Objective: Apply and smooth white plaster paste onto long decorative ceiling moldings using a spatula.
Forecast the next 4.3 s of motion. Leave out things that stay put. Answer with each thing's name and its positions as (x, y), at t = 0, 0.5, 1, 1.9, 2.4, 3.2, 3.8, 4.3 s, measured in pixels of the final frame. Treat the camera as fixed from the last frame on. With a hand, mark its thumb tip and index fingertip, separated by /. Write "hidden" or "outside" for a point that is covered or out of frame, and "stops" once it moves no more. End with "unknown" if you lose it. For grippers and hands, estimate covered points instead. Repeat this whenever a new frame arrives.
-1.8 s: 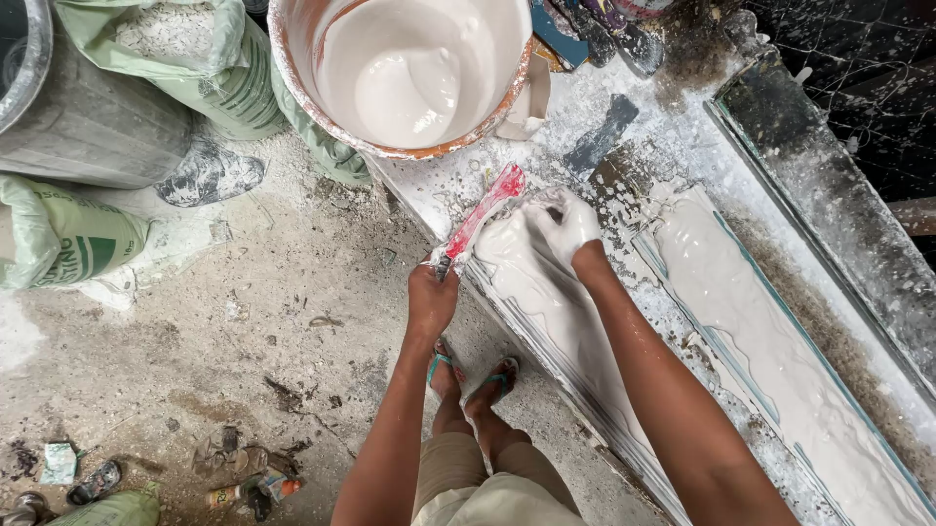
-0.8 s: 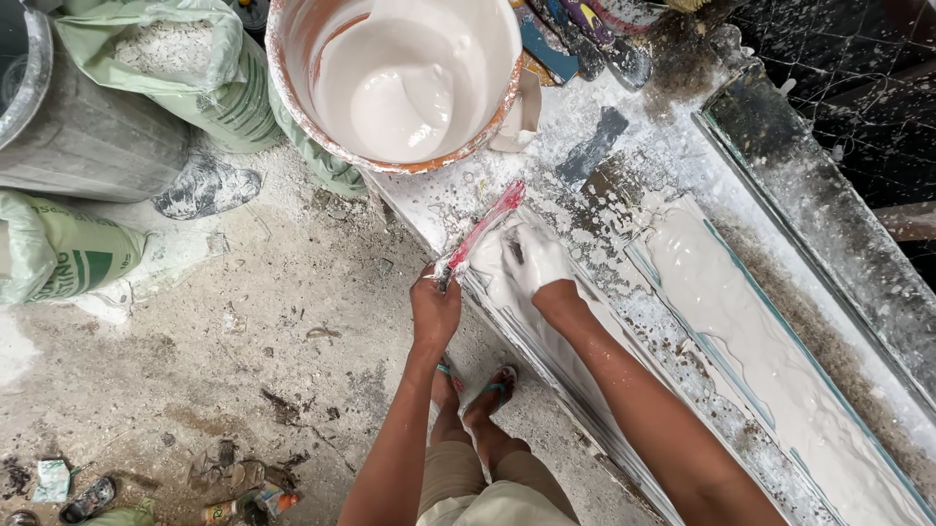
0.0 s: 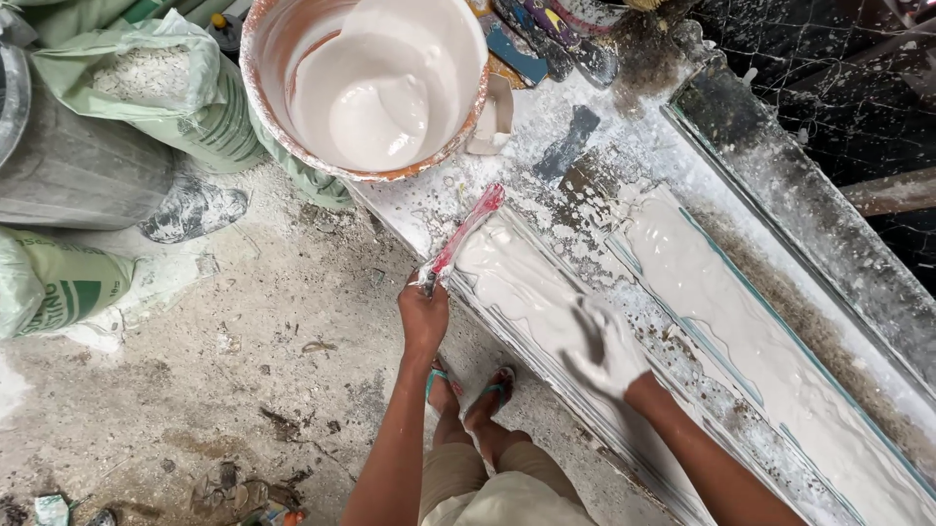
red plaster-coated profile spatula: (461, 234) (453, 232) (447, 235) (500, 242) (495, 233) (544, 288) (622, 378) (719, 490)
left hand: (439, 284)/(441, 273) (434, 283)/(436, 270) (430, 286)/(431, 272) (472, 293)/(458, 279) (472, 289)/(456, 273) (522, 342)/(514, 329) (604, 429)/(597, 414) outside/(694, 525)
right hand: (566, 353)/(585, 301) (503, 258)/(510, 243) (543, 168)/(526, 194) (500, 249)/(528, 190) (488, 254)/(530, 175) (533, 313)/(579, 244) (615, 401)/(651, 337) (710, 509)/(752, 454)

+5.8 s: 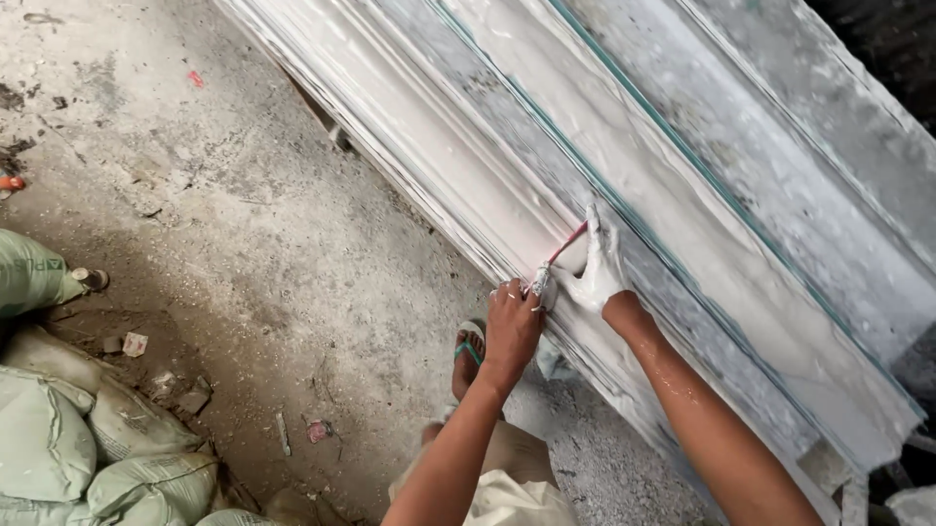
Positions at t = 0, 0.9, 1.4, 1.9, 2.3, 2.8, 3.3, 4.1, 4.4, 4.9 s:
red plaster-coated profile spatula: (560, 251) (730, 450) (782, 518) outside outside outside outside (484, 291) (389, 176) outside
left hand: (537, 312)/(537, 287) (690, 502)/(695, 487) outside outside outside outside outside (490, 347)/(490, 331) (404, 243)/(407, 232) (184, 2)/outside
right hand: (552, 273)/(598, 196) (711, 466)/(771, 414) outside/(836, 499) outside/(808, 522) outside outside (781, 525)/outside (582, 277)/(562, 283) (504, 173)/(480, 194) outside/(331, 8)

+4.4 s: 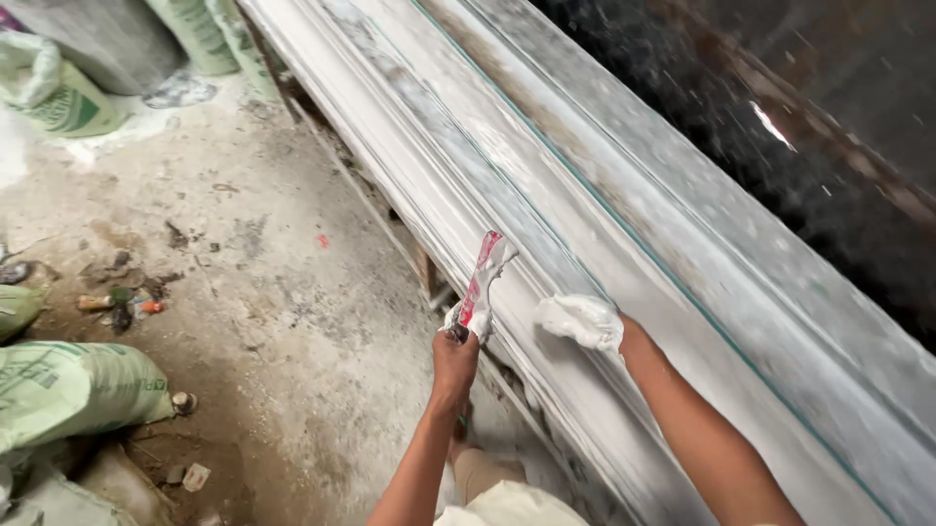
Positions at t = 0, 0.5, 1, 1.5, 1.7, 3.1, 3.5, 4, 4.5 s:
red plaster-coated profile spatula: (480, 279) (379, 143) (310, 59) (269, 21) (271, 18) (302, 18) (312, 24) (313, 7) (304, 15)
left hand: (479, 327)/(483, 320) (387, 168)/(388, 164) (313, 82)/(315, 78) (270, 40)/(273, 38) (270, 36)/(273, 35) (291, 34)/(294, 30) (298, 41)/(299, 44) (300, 23)/(305, 24) (287, 30)/(291, 34)
right hand: (558, 297)/(537, 311) (457, 177)/(458, 182) (375, 68)/(372, 69) (330, 11)/(325, 20) (335, 8)/(328, 14) (329, 31)/(333, 34) (324, 21)/(330, 26) (314, 15)/outside outside/(336, 7)

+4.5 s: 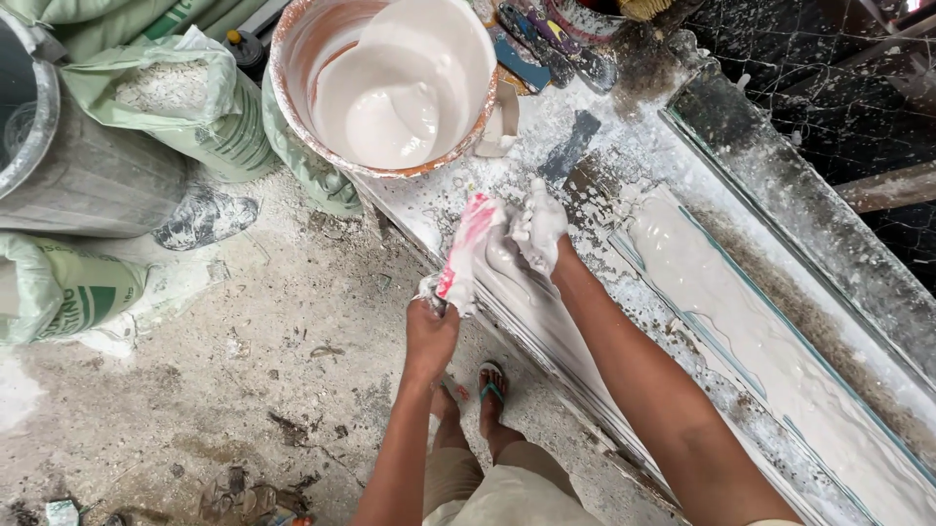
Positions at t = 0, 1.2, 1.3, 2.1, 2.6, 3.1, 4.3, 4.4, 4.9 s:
red plaster-coated profile spatula: (464, 248) (490, 233) (491, 235) (496, 224) (493, 228) (519, 250) (655, 388) (677, 408) (764, 507)
left hand: (456, 306)/(452, 297) (469, 282)/(462, 268) (469, 283)/(462, 267) (474, 278)/(458, 259) (474, 280)/(456, 258) (503, 307)/(485, 283) (632, 443)/(622, 420) (654, 462)/(645, 437) outside
right hand: (540, 181)/(514, 207) (502, 238)/(519, 189) (500, 238)/(520, 192) (492, 236)/(524, 166) (491, 240)/(524, 165) (510, 272)/(548, 195) (651, 417)/(686, 351) (673, 440)/(704, 362) (755, 524)/(799, 473)

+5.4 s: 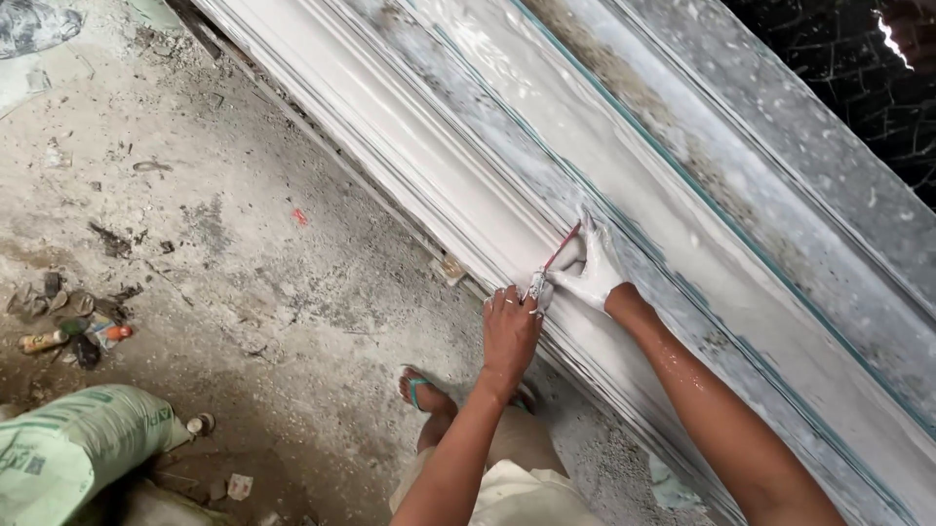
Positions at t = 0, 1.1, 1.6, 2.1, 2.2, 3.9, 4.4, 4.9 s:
red plaster-coated profile spatula: (556, 254) (816, 510) outside outside outside outside outside outside
left hand: (538, 319)/(532, 290) outside outside outside outside outside outside outside
right hand: (551, 278)/(587, 203) outside/(854, 464) outside outside outside outside outside outside

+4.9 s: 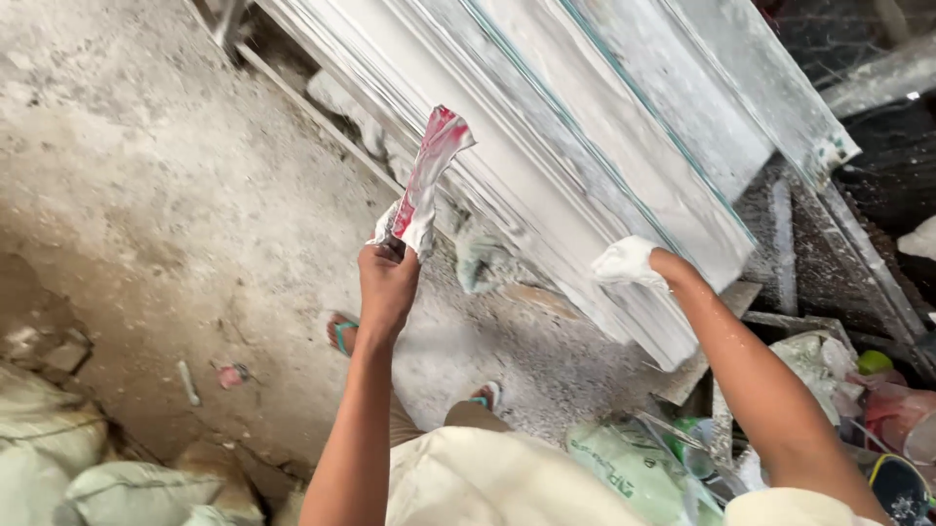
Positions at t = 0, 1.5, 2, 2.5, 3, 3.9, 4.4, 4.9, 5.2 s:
red plaster-coated profile spatula: (424, 172) outside outside outside outside outside outside outside outside
left hand: (418, 242)/(422, 245) outside outside outside outside outside outside stops
right hand: (600, 273)/(594, 272) outside outside outside outside outside outside outside outside

